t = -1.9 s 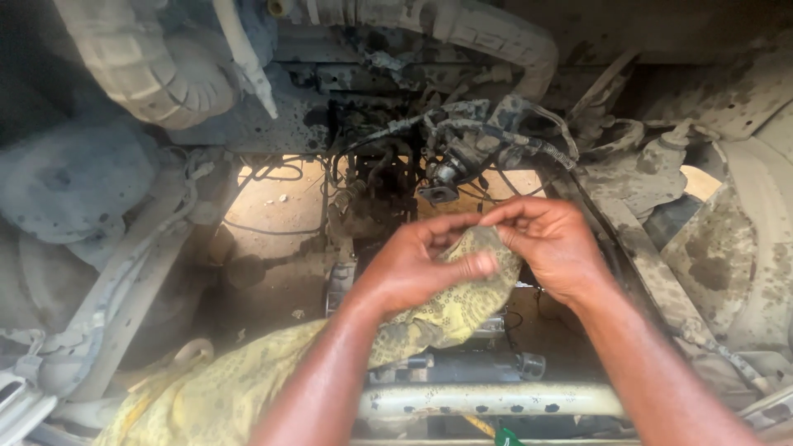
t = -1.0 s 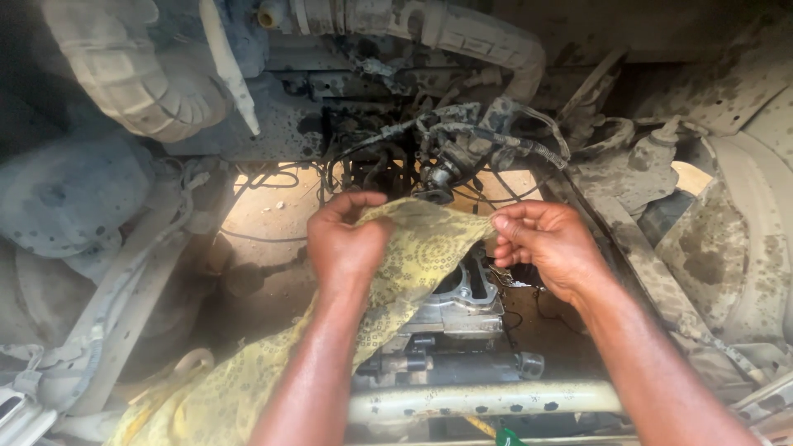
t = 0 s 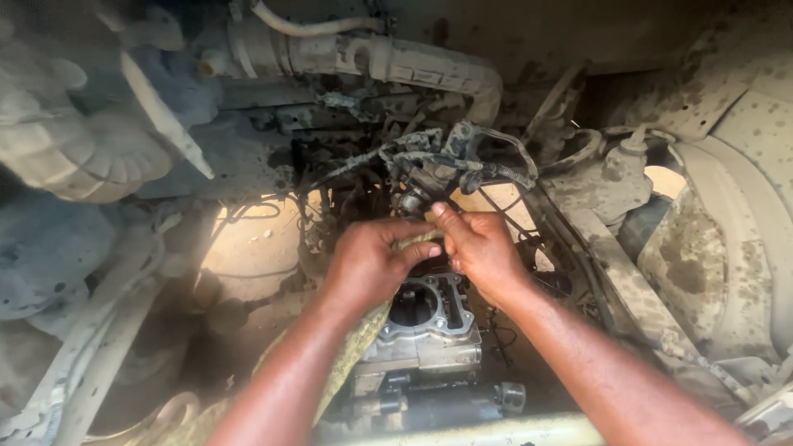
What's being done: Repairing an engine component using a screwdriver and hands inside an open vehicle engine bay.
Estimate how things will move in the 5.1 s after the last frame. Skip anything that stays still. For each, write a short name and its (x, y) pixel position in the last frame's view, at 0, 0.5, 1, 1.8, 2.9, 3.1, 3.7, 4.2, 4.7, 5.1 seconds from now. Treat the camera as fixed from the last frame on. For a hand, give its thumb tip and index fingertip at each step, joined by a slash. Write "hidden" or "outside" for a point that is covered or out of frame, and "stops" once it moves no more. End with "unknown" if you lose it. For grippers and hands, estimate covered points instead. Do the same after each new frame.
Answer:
yellow patterned rag: (359, 341) (356, 342) (347, 348) (344, 342) (352, 343) (355, 343) (303, 316) (309, 315) (308, 313) (310, 319)
left hand: (438, 255)/(433, 223) (425, 242)/(423, 248) (432, 269)/(433, 217) (413, 255)/(426, 239) (412, 271)/(425, 274) (412, 273)/(426, 277) (417, 274)/(431, 280) (425, 287)/(431, 288) (420, 283)/(448, 271) (429, 278)/(427, 272)
right hand: (443, 208)/(451, 249) (436, 247)/(425, 227) (445, 226)/(445, 250) (442, 242)/(460, 256) (452, 216)/(462, 252) (449, 215)/(460, 252) (444, 216)/(456, 252) (444, 220)/(455, 252) stops

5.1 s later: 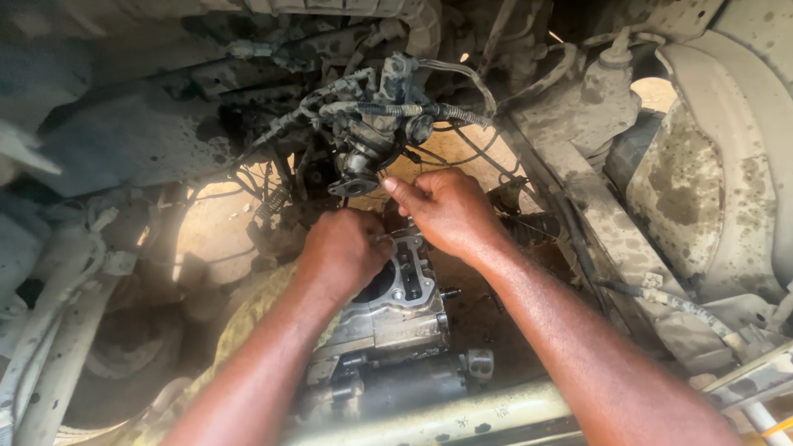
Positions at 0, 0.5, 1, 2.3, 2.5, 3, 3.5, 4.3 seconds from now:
yellow patterned rag: (258, 310) (255, 313) (248, 316) (318, 330) (303, 326) (313, 301) (322, 293) (232, 344)
left hand: (386, 246)/(384, 240) (389, 246)/(385, 247) (380, 247)/(375, 245) (362, 251)/(381, 241) (359, 229)/(371, 217) (352, 203)/(358, 189) (355, 201)/(364, 189) (346, 215)/(354, 199)
right hand: (387, 185)/(411, 214) (387, 184)/(407, 213) (389, 187)/(411, 215) (396, 193)/(427, 219) (397, 188)/(414, 215) (402, 187)/(396, 179) (376, 201)/(369, 188) (367, 178)/(358, 173)

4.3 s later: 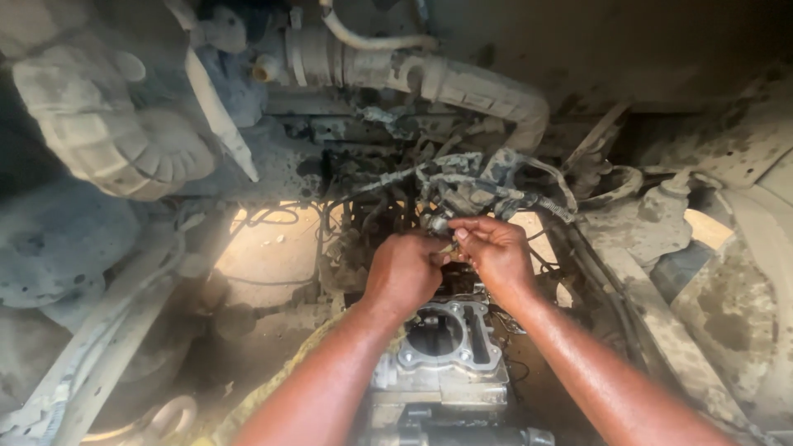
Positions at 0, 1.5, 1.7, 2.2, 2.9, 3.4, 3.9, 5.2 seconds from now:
yellow patterned rag: (310, 353) (353, 301) (341, 300) (331, 326) (359, 341) (361, 340) (358, 338) (368, 345)
left hand: (440, 260)/(448, 247) (361, 190)/(354, 187) (319, 217)/(314, 212) (324, 210)/(324, 178) (448, 254)/(449, 226) (439, 243)/(438, 235) (441, 256)/(440, 247) (455, 285)/(455, 269)
right hand: (458, 233)/(449, 226) (426, 229)/(421, 232) (436, 214)/(427, 209) (431, 241)/(426, 236) (463, 220)/(467, 248) (454, 250)/(447, 215) (479, 228)/(476, 225) (468, 274)/(467, 266)

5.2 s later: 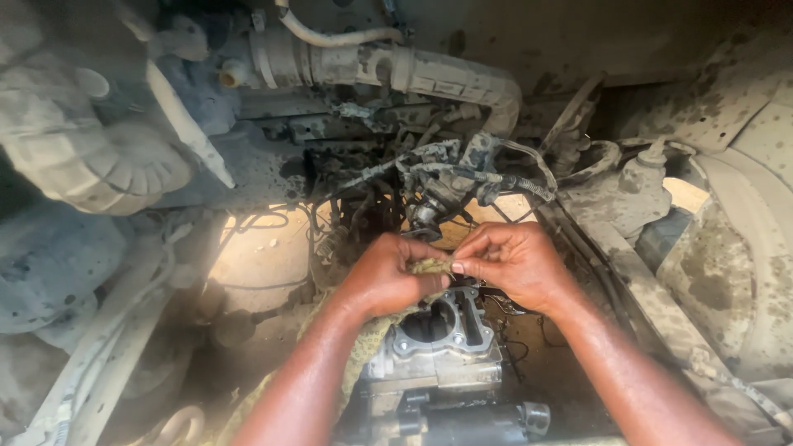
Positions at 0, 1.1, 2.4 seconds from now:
left hand: (447, 278)/(446, 263) (447, 267)/(450, 244) (453, 268)/(456, 241)
right hand: (459, 267)/(457, 259) (460, 243)/(461, 255) (467, 234)/(467, 261)

